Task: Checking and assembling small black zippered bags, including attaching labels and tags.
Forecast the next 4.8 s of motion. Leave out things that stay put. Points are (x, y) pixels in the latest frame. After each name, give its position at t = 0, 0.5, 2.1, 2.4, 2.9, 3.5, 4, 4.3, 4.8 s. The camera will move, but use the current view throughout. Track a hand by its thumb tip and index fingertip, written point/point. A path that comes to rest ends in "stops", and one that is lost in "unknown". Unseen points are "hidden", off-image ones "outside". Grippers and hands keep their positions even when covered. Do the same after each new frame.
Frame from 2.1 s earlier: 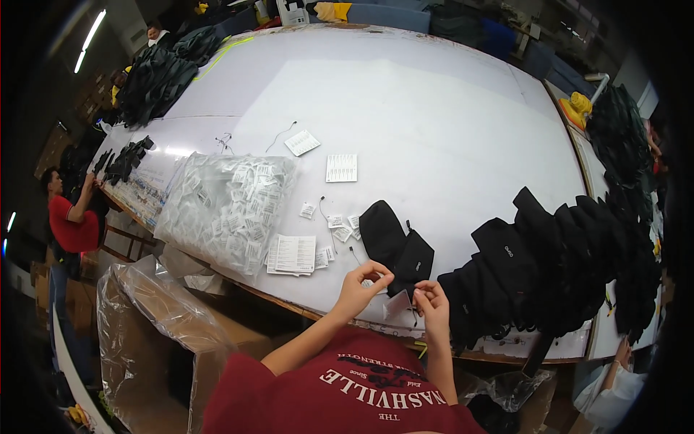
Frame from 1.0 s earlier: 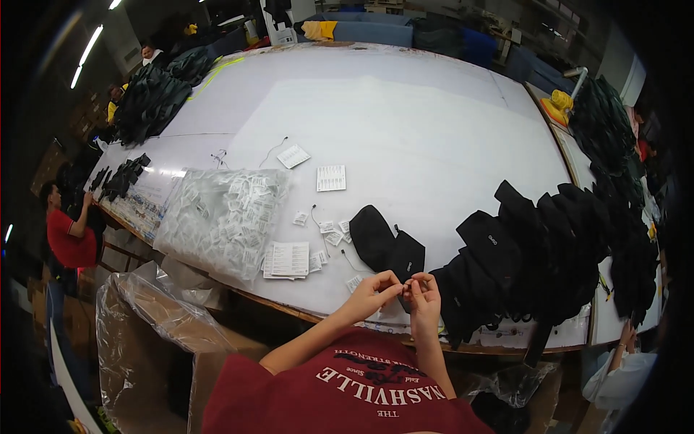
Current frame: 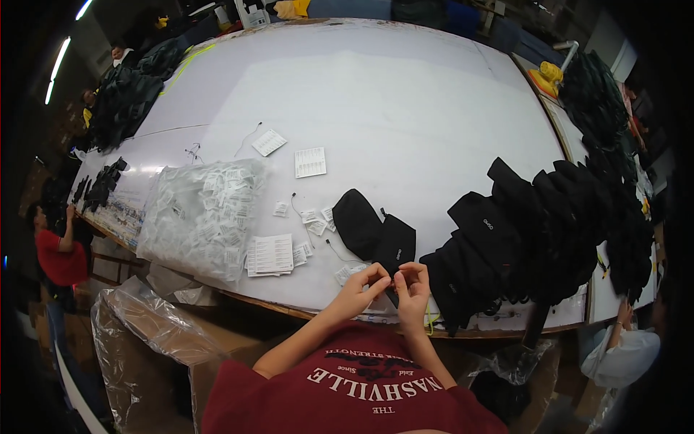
black zippered pouch: (396, 242) (396, 242) (376, 281) (391, 270) (356, 268) (372, 328) (373, 306) (358, 315) (370, 306)
black and white hang tag: (390, 295) (381, 303) hidden (412, 321) (442, 308) (445, 246) (371, 291) hidden hidden
left hand: (388, 282)/(387, 286) (385, 291)/(380, 284) (359, 287)/(369, 279) (362, 275)/(365, 269) (342, 265)/(337, 259) (354, 341)/(349, 330) (357, 321)/(360, 307) (343, 288)/(343, 285) (333, 260)/(326, 255)
right hand: (396, 275)/(402, 268) (386, 285)/(392, 280) (400, 287)/(399, 279) (429, 281)/(419, 258) (444, 307)/(435, 282) (456, 247)/(440, 259) (382, 308)/(399, 310) (373, 334)/(384, 325) (390, 334)/(399, 329)

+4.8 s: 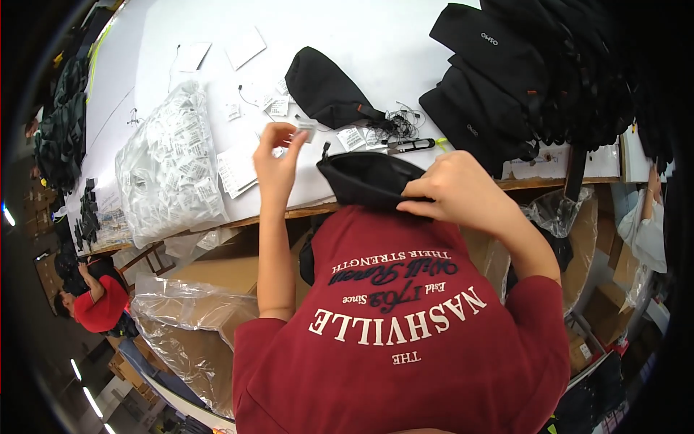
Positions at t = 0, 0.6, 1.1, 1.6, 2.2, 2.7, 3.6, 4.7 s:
black zippered pouch: (371, 180) (354, 177) (324, 166) (310, 150) (317, 136) (308, 142) (352, 176) (325, 130)
small white desiccant packet: (306, 130) (341, 177) hidden hidden hidden hidden hidden hidden
left hand: (307, 138)/(297, 136) (337, 172)/(344, 163) (259, 148)/(269, 129) (243, 129)/(252, 119) (255, 133)/(256, 124) (242, 137)/(247, 123) (333, 110)/(342, 101) (247, 106)/(272, 82)
right hand: (407, 210)/(418, 200) (385, 202)/(392, 192) (382, 173)/(403, 174) (389, 176)/(407, 158) (397, 136)/(406, 126) (411, 141)/(419, 135) (366, 115)/(373, 102) (393, 148)/(387, 125)

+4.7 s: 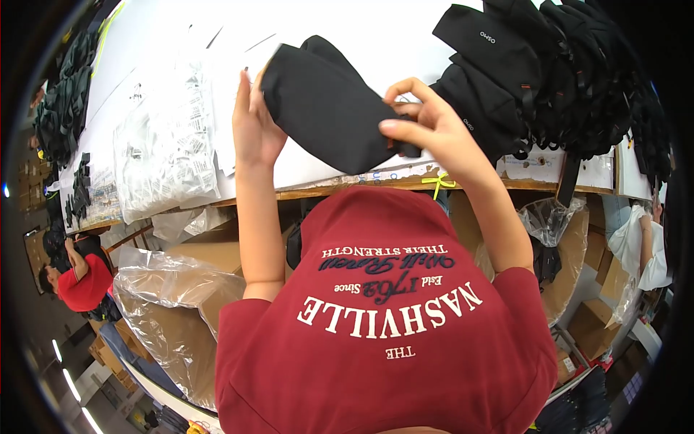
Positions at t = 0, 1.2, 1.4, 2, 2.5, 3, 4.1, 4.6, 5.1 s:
black zippered pouch: (325, 111) (408, 108) (560, 33) (436, 77) stops
black and white hang tag: hidden hidden hidden (252, 137) (239, 140) (238, 138) (335, 132) (340, 143) (355, 148)
thin black tag string: hidden hidden hidden hidden hidden (432, 29) (364, 114) (369, 118) (381, 135)
left hand: (253, 79)/(279, 61) (280, 121)/(293, 99) (279, 120)/(255, 102) (267, 138)/(244, 123) (255, 139)/(218, 129) (250, 134)/(213, 125) (334, 144)/(324, 123) (341, 155)/(339, 139) (351, 163)/(350, 147)
right hand: (390, 128)/(386, 107) (481, 93)/(482, 82) (608, 79)/(610, 71) (415, 88)/(416, 77) (400, 95)/(404, 94) (430, 29)/(429, 30) (364, 118)/(368, 110) (365, 127)/(374, 118) (375, 144)/(384, 126)

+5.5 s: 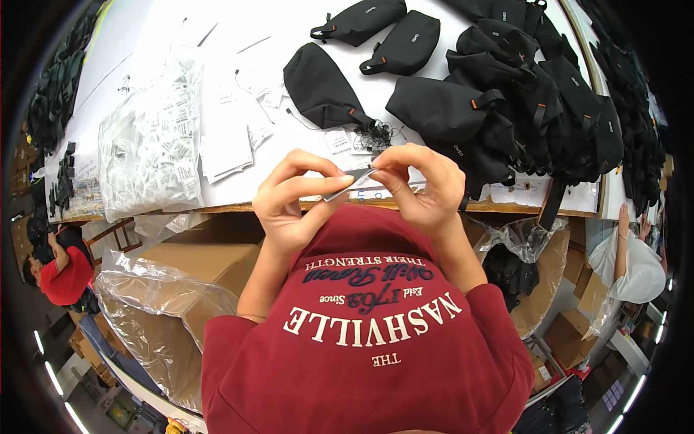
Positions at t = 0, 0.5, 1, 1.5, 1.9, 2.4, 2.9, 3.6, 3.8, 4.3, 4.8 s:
black zippered pouch: (321, 87) (321, 87) (314, 81) (318, 118) (312, 120) (314, 121) (314, 121) (314, 121) (314, 121) (321, 127) (325, 151)
black and white hang tag: (349, 182) (369, 216) (426, 133) (403, 142) (385, 150) (363, 161) (356, 171) (354, 161) (354, 165) (363, 196) (407, 256)
thin black tag string: (373, 168) (363, 189) (446, 154) (332, 150) (321, 150) (353, 148) (358, 143) (351, 149) (347, 149) (353, 198) (360, 248)
left hand: (338, 191)/(342, 183) (355, 182)/(355, 181) (351, 119)/(358, 108) (328, 159)/(324, 152) (307, 155)/(305, 151) (333, 160)/(332, 157) (346, 153)/(343, 150) (347, 157)/(343, 155) (345, 159)/(341, 158) (333, 201)/(329, 197) (305, 176)/(319, 154)
right hand: (370, 173)/(381, 163) (366, 190)/(369, 188) (448, 148)/(442, 149) (343, 158)/(343, 152) (343, 155)/(344, 149) (377, 140)/(378, 132) (367, 138)/(366, 146) (355, 144)/(362, 150) (351, 146)/(359, 153) (346, 135)/(334, 158) (353, 165)/(366, 164)

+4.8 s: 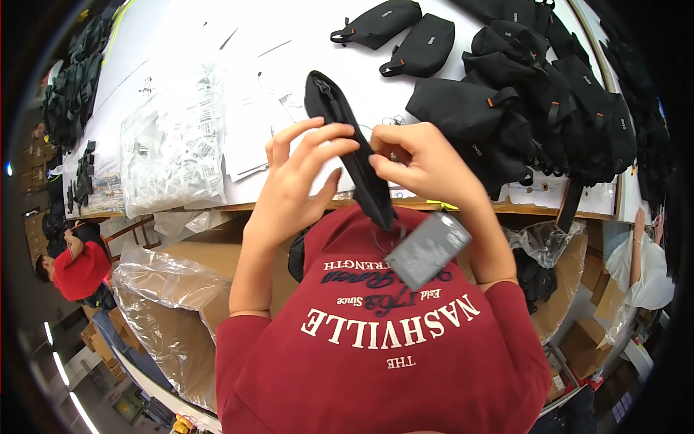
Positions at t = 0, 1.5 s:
black zippered pouch: (349, 146) (370, 221)
left hand: (329, 171)/(343, 150) (341, 233)/(344, 218)
right hand: (375, 161)/(388, 160) (406, 214)/(385, 194)

